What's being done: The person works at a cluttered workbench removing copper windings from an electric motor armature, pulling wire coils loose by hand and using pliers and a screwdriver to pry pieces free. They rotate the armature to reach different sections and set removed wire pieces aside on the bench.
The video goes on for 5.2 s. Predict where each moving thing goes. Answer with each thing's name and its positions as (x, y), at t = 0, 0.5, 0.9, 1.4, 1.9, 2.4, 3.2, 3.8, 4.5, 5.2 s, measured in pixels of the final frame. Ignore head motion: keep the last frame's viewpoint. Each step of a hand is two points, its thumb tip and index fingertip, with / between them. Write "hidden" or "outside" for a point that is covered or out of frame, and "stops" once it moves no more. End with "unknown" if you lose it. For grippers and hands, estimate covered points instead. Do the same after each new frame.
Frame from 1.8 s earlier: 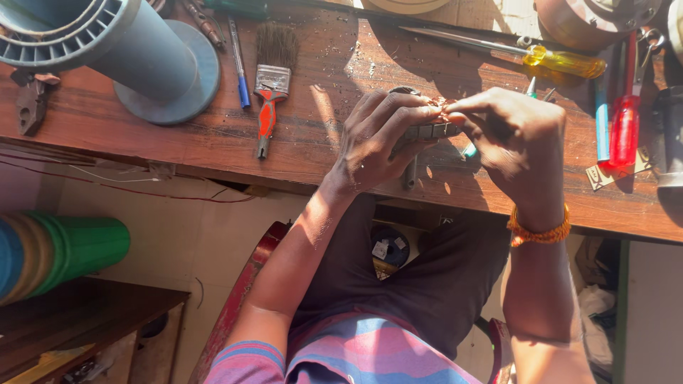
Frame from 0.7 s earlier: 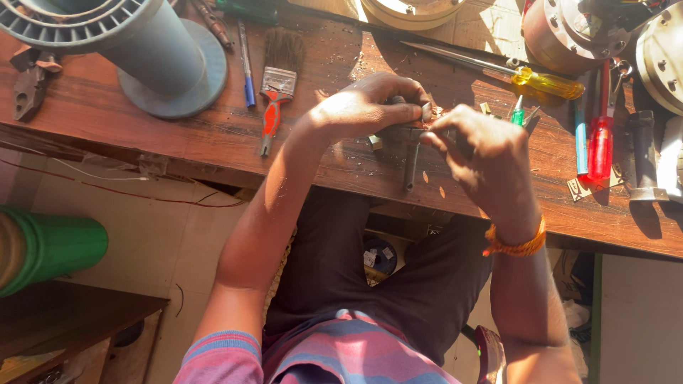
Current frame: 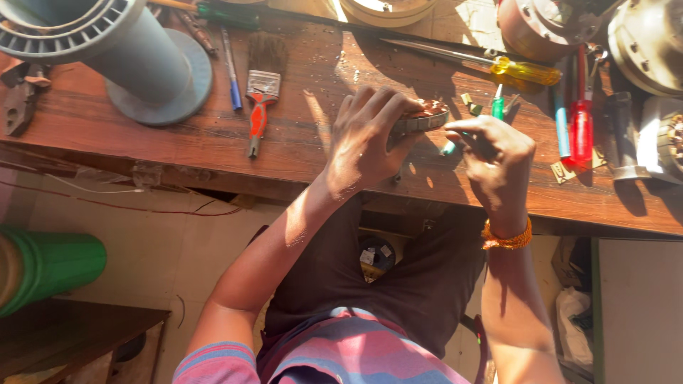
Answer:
left hand: (420, 137)/(417, 108) (425, 133)/(413, 84) (408, 105)/(412, 105) (403, 124)/(406, 103) (424, 138)/(418, 110) (423, 136)/(417, 108) (424, 95)/(424, 86) (401, 110)/(412, 110) (417, 142)/(423, 108) (423, 133)/(416, 80)
right hand: (457, 140)/(452, 128) (424, 92)/(432, 82) (412, 86)/(424, 75) (400, 154)/(403, 149) (462, 131)/(456, 118) (433, 100)/(436, 88) (415, 80)/(432, 73) (402, 138)/(413, 130) (432, 145)/(441, 146) (429, 90)/(432, 81)

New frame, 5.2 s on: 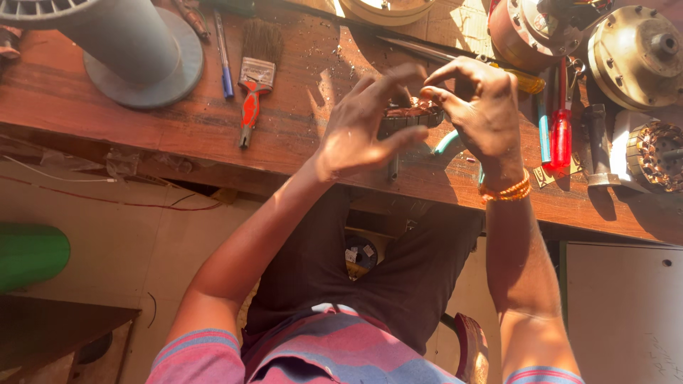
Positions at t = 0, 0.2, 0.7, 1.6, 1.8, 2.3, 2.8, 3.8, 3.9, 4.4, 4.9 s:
left hand: (420, 130)/(416, 76) (423, 99)/(414, 62) (398, 105)/(405, 105) (420, 138)/(416, 109) (418, 139)/(416, 108) (422, 94)/(418, 68) (428, 93)/(419, 75) (428, 138)/(427, 103) (426, 136)/(422, 106) (427, 131)/(421, 105) (429, 118)/(410, 96)
right hand: (427, 88)/(430, 79) (418, 78)/(423, 68) (406, 126)/(418, 114) (455, 131)/(461, 123) (444, 112)/(448, 104) (415, 70)/(431, 62) (419, 61)/(435, 54) (440, 137)/(448, 133) (446, 130)/(453, 124) (433, 125)/(443, 120) (426, 91)/(441, 85)

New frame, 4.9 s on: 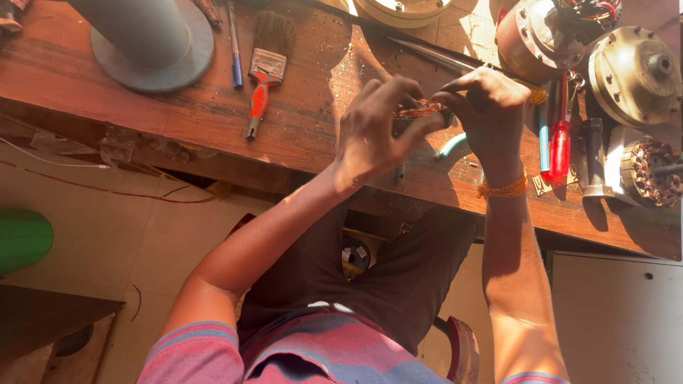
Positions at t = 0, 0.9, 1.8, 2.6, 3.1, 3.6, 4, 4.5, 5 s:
left hand: (440, 119)/(422, 97) (420, 111)/(427, 94) (429, 135)/(431, 107) (414, 106)/(421, 105) (426, 140)/(435, 101) (433, 136)/(431, 111) (434, 140)/(431, 109) (428, 101)/(435, 91) (416, 108)/(420, 107)
right hand: (437, 93)/(452, 89) (408, 148)/(420, 146) (446, 100)/(456, 97) (422, 105)/(436, 100) (407, 155)/(415, 149) (458, 131)/(463, 125) (441, 109)/(451, 103) (425, 80)/(438, 76) (421, 141)/(425, 140)

